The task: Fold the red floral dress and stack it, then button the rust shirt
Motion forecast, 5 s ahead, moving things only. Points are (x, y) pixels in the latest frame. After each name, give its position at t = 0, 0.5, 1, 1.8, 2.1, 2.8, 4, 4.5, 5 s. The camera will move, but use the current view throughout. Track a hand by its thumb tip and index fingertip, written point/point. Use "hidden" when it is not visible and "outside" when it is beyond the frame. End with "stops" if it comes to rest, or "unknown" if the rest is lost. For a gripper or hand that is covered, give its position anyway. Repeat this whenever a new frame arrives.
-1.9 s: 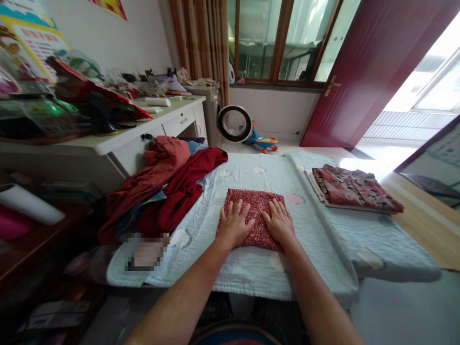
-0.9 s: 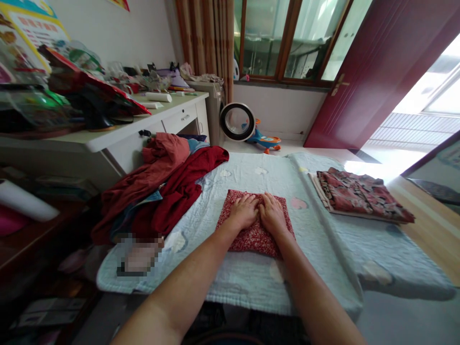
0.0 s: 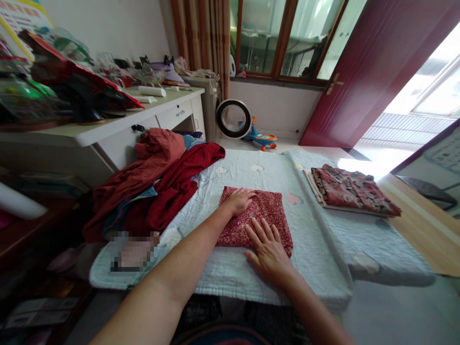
red floral dress: (254, 218) (254, 218) (254, 218) (252, 220) (253, 220) (253, 218) (263, 201) (259, 210) (258, 209)
left hand: (252, 200)/(256, 196) (250, 200)/(255, 193) (248, 202)/(248, 193) (237, 198)/(230, 185) (238, 200)/(236, 195) (237, 199)/(237, 193) (232, 207)/(236, 206) (233, 226)/(240, 223) (245, 230)/(253, 228)
right hand: (245, 250)/(244, 226) (259, 217)/(254, 220) (260, 202)/(261, 193) (272, 207)/(274, 212) (272, 206)/(271, 206) (272, 205)/(270, 202) (282, 216)/(281, 210) (293, 231)/(282, 223) (266, 229)/(263, 227)

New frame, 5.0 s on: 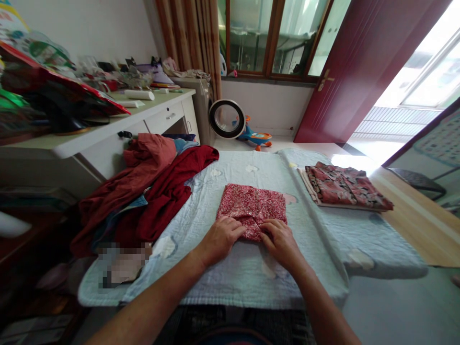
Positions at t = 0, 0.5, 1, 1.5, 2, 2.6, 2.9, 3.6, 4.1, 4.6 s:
left hand: (240, 235)/(248, 232) (248, 225)/(251, 224) (259, 218)/(261, 216) (259, 222)/(262, 218) (256, 220)/(260, 212) (242, 220)/(240, 204) (243, 228)/(241, 211) (218, 216)/(214, 209) (223, 212)/(219, 213) (231, 225)/(228, 219)
right hand: (261, 232)/(259, 230) (261, 217)/(258, 220) (258, 190)/(251, 188) (260, 190)/(257, 191) (260, 188)/(258, 188) (267, 198)/(261, 195) (250, 221)/(249, 207) (283, 207)/(281, 201) (280, 211)/(283, 210) (244, 216)/(236, 210)

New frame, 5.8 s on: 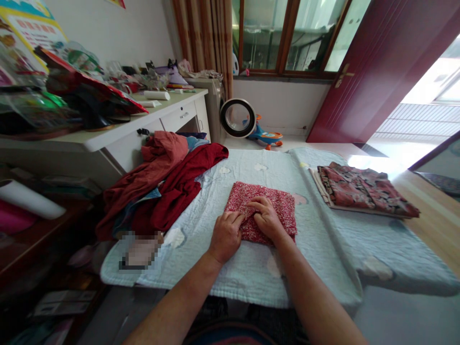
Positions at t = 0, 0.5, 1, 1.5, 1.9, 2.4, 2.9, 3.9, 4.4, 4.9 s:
red floral dress: (261, 213) (259, 213) (260, 215) (260, 214) (261, 214) (262, 212) (265, 215) (263, 222) stops
left hand: (238, 228)/(246, 217) (229, 218)/(226, 210) (227, 229)/(225, 223) (232, 212)/(229, 207) (237, 214)/(237, 210) (241, 210)/(240, 204) (241, 200)/(250, 188) (228, 211)/(229, 208) (246, 220)/(243, 208) (240, 216)/(239, 202)
right hand: (257, 214)/(245, 207) (269, 198)/(262, 195) (280, 189)/(278, 184) (287, 203)/(293, 208) (282, 208)/(284, 214) (280, 202)/(280, 201) (287, 213)/(288, 209) (286, 205)/(285, 204) unknown

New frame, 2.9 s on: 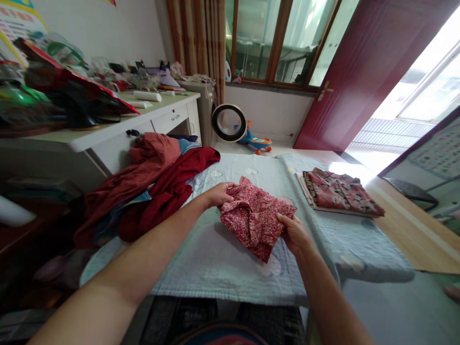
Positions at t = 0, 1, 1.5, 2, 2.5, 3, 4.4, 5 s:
red floral dress: (256, 217) (254, 224) (255, 224) (254, 226) (245, 223) (244, 223) (248, 217) (245, 223)
left hand: (233, 203)/(242, 191) (220, 214)/(221, 210) (238, 221)/(235, 210) (231, 218)/(231, 205) (232, 198)/(230, 194) (223, 231)/(219, 228) (227, 196)/(228, 199) (216, 224)/(215, 208)

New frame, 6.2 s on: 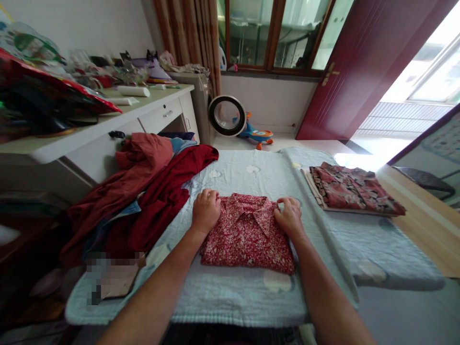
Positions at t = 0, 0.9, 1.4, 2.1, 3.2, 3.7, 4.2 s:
left hand: (218, 199)/(219, 197) (234, 199)/(234, 197) (246, 210)/(243, 197) (248, 218)/(243, 202) (249, 218)/(242, 202) (249, 219)/(242, 202) (239, 227)/(236, 207)
right hand: (278, 208)/(277, 204) (269, 201)/(267, 199) (266, 202)/(260, 196) (255, 213)/(257, 201) (255, 213)/(262, 200) (255, 213)/(262, 200) (272, 219)/(269, 206)

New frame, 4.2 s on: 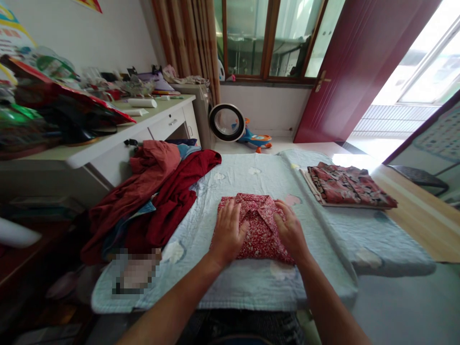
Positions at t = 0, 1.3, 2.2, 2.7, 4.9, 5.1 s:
red floral dress: (254, 227) (252, 227) (251, 227) (252, 226) (351, 184) (352, 183)
left hand: (245, 222)/(241, 204) (235, 226)/(234, 212) (228, 220)/(227, 217) (236, 220)/(229, 199) (331, 183)/(332, 169) (330, 183)/(332, 167)
right hand: (275, 214)/(272, 203) (281, 231)/(277, 226) (280, 222)/(280, 224) (271, 219)/(269, 218) (374, 175)/(372, 171) (373, 174)/(370, 171)

